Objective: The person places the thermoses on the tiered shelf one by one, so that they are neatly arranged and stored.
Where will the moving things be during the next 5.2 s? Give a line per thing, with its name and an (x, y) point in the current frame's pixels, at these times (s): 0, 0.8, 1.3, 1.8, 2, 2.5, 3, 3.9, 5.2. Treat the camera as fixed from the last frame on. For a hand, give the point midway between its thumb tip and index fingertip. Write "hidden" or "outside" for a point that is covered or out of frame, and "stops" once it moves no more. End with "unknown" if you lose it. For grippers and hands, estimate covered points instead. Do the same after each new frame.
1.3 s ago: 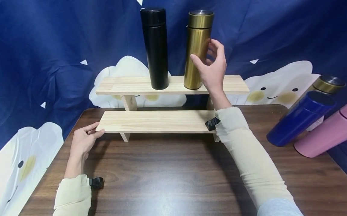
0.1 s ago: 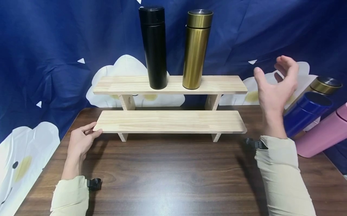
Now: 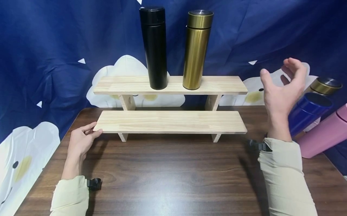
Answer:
blue thermos: (302, 119) (302, 119) (302, 119) (302, 119) (302, 119) (302, 119) (302, 119) (299, 119) (289, 114)
right hand: (279, 63) (311, 75) (325, 81) (327, 89) (325, 92) (321, 100) (314, 106) (310, 110) (307, 100)

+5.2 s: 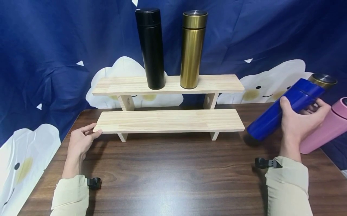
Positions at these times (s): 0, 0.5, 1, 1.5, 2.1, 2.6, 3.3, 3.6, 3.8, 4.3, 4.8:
blue thermos: (283, 110) (282, 105) (280, 101) (270, 99) (267, 97) (265, 93) (264, 85) (263, 83) (265, 81) (267, 76) (268, 69)
right hand: (302, 96) (303, 92) (302, 90) (293, 91) (289, 89) (288, 85) (287, 76) (285, 75) (288, 74) (290, 68) (291, 62)

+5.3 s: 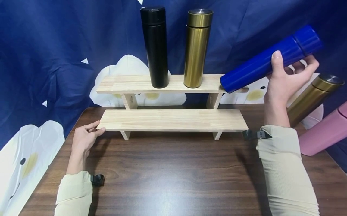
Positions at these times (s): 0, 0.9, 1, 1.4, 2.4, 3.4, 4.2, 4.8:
blue thermos: (271, 61) (266, 55) (264, 54) (258, 52) (242, 49) (234, 49) stops
right hand: (293, 52) (287, 44) (285, 43) (277, 39) (253, 34) (240, 47) (232, 69) (236, 79)

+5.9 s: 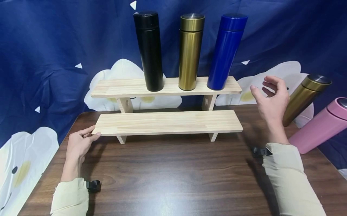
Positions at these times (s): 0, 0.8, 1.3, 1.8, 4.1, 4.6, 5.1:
right hand: (263, 81) (286, 80) (302, 79) (320, 78) unknown

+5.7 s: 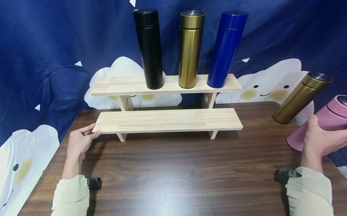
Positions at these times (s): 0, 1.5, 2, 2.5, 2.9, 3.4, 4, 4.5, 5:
pink thermos: (318, 124) hidden hidden (310, 115) (306, 112) (300, 105) (295, 101) (285, 99) (272, 97)

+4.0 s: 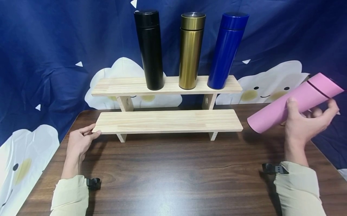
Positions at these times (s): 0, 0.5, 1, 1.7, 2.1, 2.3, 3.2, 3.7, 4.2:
pink thermos: (294, 104) (285, 100) (273, 99) (256, 97) (249, 97) (245, 96) (228, 90) (220, 91) (210, 90)
right hand: (311, 97) (302, 94) (291, 92) (271, 90) (264, 90) (259, 90) (244, 85) (235, 86) (224, 83)

